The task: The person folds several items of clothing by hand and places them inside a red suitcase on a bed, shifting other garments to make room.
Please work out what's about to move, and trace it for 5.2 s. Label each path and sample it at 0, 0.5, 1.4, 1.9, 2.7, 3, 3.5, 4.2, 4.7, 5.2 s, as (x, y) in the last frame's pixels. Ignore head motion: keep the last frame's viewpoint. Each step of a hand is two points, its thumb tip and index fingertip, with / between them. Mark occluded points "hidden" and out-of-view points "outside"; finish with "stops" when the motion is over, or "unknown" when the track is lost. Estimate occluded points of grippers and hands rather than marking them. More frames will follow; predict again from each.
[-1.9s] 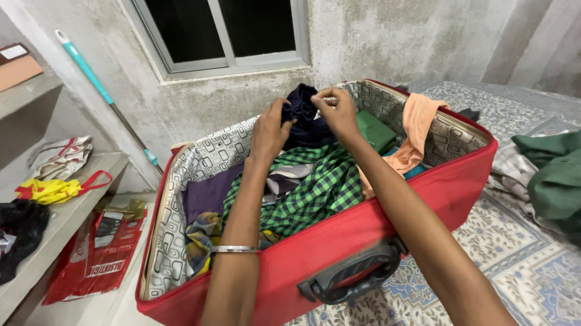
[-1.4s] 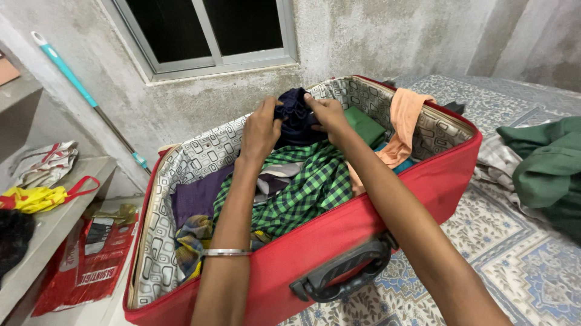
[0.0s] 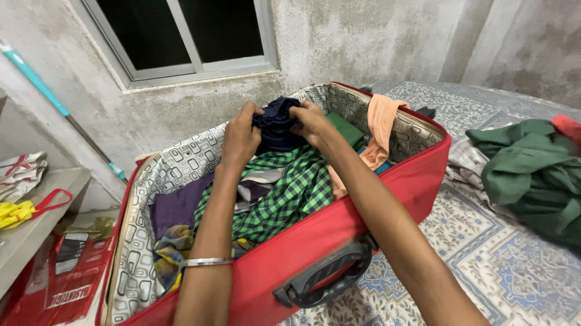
navy blue garment: (278, 125) (273, 121) (271, 115) (284, 110) (273, 114) (269, 117) (261, 117) (260, 108) (273, 91) (293, 110)
left hand: (254, 126)/(257, 111) (260, 108)/(249, 102) (260, 110)/(242, 104) (268, 114)/(269, 96) (269, 115)/(257, 98) (268, 118)/(253, 103) (274, 121)/(250, 103) (263, 98)/(253, 90) (266, 89)/(251, 83) (285, 112)/(263, 93)
right hand: (289, 112)/(288, 106) (278, 98)/(275, 95) (275, 106)/(287, 96) (289, 96)/(305, 92) (279, 100)/(275, 91) (273, 111)/(272, 93) (269, 114)/(262, 95) (268, 154)/(274, 115) (303, 94)/(310, 73) (314, 103)/(340, 82)

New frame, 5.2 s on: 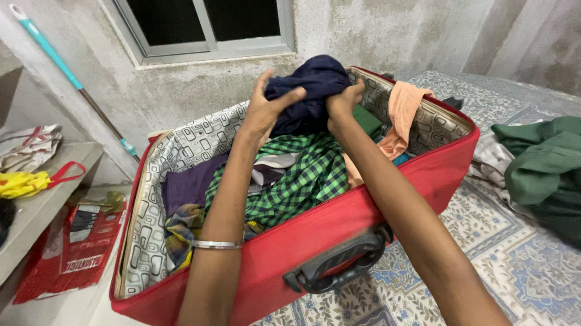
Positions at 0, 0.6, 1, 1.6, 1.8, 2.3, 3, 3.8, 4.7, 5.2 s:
navy blue garment: (307, 92) (279, 88) (283, 88) (304, 76) (305, 73) (321, 77) (302, 88) (305, 80) (288, 92) (289, 84)
left hand: (299, 94)/(276, 73) (283, 86)/(267, 59) (283, 91)/(274, 61) (314, 114)/(289, 82) (304, 111)/(282, 83) (306, 122)/(274, 81) (229, 106)/(213, 63) (299, 108)/(281, 82) (293, 104)/(286, 78) (289, 101)/(285, 71)
right hand: (328, 86)/(358, 65) (279, 125)/(295, 64) (278, 116)/(276, 102) (306, 70)/(297, 71) (308, 66)/(294, 70) (364, 53)/(344, 45) (370, 59)/(351, 52) (330, 52)/(297, 61) (293, 111)/(306, 55) (305, 80)/(309, 72)

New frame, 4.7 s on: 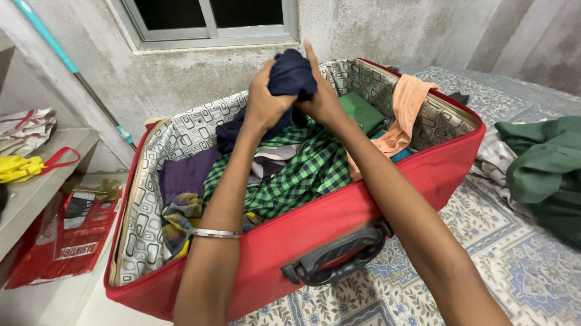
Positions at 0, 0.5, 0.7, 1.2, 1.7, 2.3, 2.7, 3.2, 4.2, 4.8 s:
navy blue garment: (290, 81) (293, 73) (297, 69) (305, 74) (293, 78) (272, 94) (282, 91) (298, 60) (290, 63) (273, 94)
left hand: (296, 94)/(289, 66) (292, 90)/(289, 58) (300, 87)/(288, 59) (311, 102)/(264, 47) (299, 93)/(274, 62) (280, 92)/(257, 70) (281, 76)/(240, 53) (307, 101)/(259, 42) (296, 91)/(271, 35) (285, 100)/(263, 65)
right hand: (295, 101)/(311, 43) (309, 69)/(313, 61) (317, 64)/(320, 61) (325, 62)/(316, 63) (309, 70)/(296, 74) (288, 111)/(284, 55) (298, 97)/(299, 68) (308, 72)/(311, 57) (302, 74)/(286, 95) (273, 128)/(290, 58)

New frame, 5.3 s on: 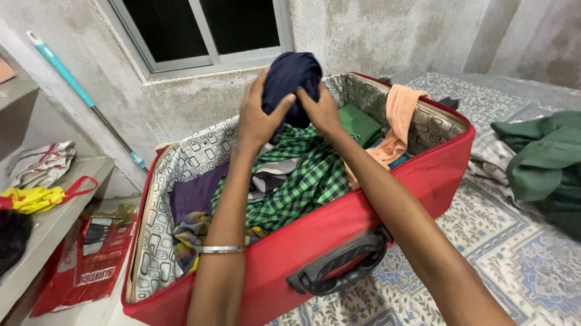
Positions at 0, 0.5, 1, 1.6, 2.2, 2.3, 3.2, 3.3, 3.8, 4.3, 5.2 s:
navy blue garment: (292, 83) (303, 86) (290, 95) (290, 91) (308, 82) (311, 83) (266, 99) (274, 100) (287, 108) (298, 105) outside
left hand: (293, 100)/(266, 68) (321, 129)/(281, 63) (292, 126)/(274, 75) (294, 111)/(271, 69) (316, 119)/(296, 66) (315, 126)/(303, 68) (256, 90)/(246, 100) (268, 93)/(252, 92) (283, 99)/(245, 99) (307, 136)/(267, 89) (558, 81)/outside
right hand: (300, 89)/(307, 81) (326, 78)/(300, 79) (309, 104)/(323, 63) (290, 113)/(306, 71) (332, 73)/(310, 79) (337, 74)/(306, 76) (287, 90)/(304, 82) (291, 91)/(316, 79) (300, 88)/(308, 86) (306, 92)/(319, 87) (574, 6)/outside

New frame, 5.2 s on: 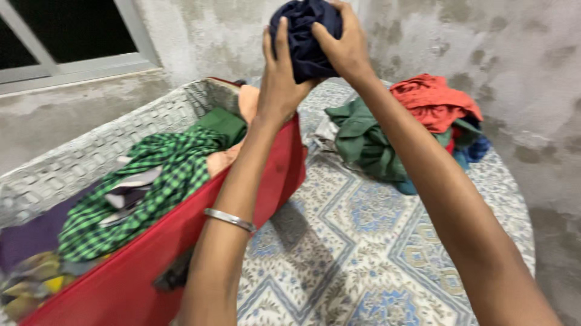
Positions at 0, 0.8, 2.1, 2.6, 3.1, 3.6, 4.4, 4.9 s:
navy blue garment: (307, 38) (375, 111) (378, 112) (372, 118) (360, 130) stops
left hand: (324, 78)/(277, 19) (383, 132)/(365, 112) (391, 121)/(374, 91) (368, 123)/(358, 88) (342, 130)/(340, 88) (317, 109)/(310, 60) (185, 170)/(178, 156) (161, 123)/(161, 126)
right hand: (318, 27)/(330, 6) (385, 109)/(389, 93) (385, 113)/(396, 94) (366, 117)/(391, 86) (352, 115)/(364, 91) (330, 109)/(340, 83) (214, 112)/(220, 98) (216, 146)/(215, 135)

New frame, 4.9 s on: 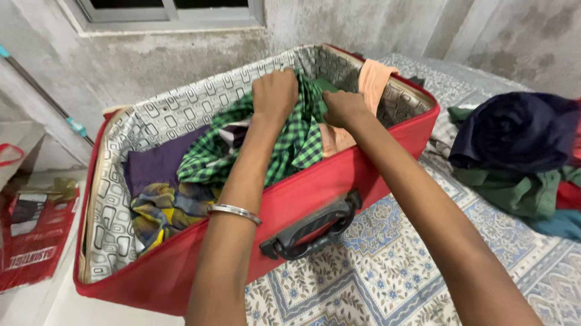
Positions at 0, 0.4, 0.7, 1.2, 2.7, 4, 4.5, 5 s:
green checked shirt: (286, 136) (287, 134) (285, 137) (289, 129) (293, 130) (244, 123) (257, 98) (287, 72)
left hand: (288, 79)/(286, 83) (301, 64)/(296, 55) (321, 87)/(310, 69) (315, 72)/(304, 67) (319, 83)/(307, 73) (302, 71)/(296, 63) (292, 89)/(280, 56) (291, 74)/(273, 45)
right hand: (328, 114)/(329, 103) (316, 120)/(307, 98) (316, 112)/(320, 107) (327, 77)/(324, 75) (322, 88)/(321, 77) (312, 104)/(317, 89) (320, 75)/(312, 45) (309, 88)/(322, 61)

